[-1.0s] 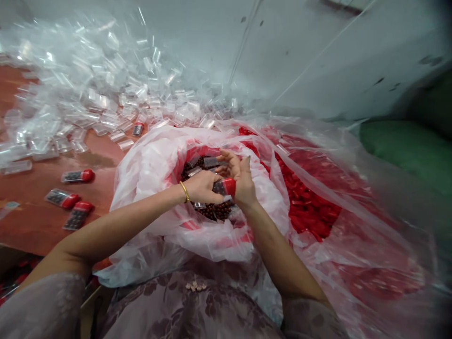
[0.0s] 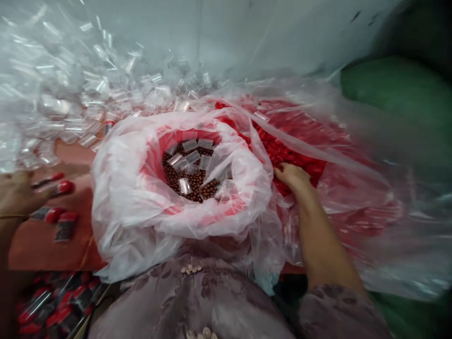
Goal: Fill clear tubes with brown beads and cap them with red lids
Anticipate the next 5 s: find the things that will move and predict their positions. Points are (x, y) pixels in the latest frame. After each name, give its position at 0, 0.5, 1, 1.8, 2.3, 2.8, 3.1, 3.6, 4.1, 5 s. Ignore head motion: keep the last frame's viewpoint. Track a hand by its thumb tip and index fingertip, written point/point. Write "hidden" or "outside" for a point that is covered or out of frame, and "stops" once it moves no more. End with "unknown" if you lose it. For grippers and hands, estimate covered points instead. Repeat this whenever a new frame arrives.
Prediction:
bead-filled clear tube with red lid: (91, 177) (31, 181) stops
clear tube of brown beads: hidden hidden hidden (203, 158) (201, 156) (199, 155) (199, 156) (195, 152) (198, 155) (199, 166)
red lid: hidden hidden hidden (305, 163) (252, 143) (214, 146) (217, 147) (207, 143) (209, 145) (206, 161)
right hand: (274, 168)/(278, 168) (272, 175)/(274, 169) (273, 173)/(278, 168) (297, 161)/(296, 159) (245, 148)/(248, 139) (205, 159)/(209, 149) (205, 157)/(214, 154) (210, 140)/(207, 145) (211, 142)/(205, 143) (211, 162)/(202, 160)

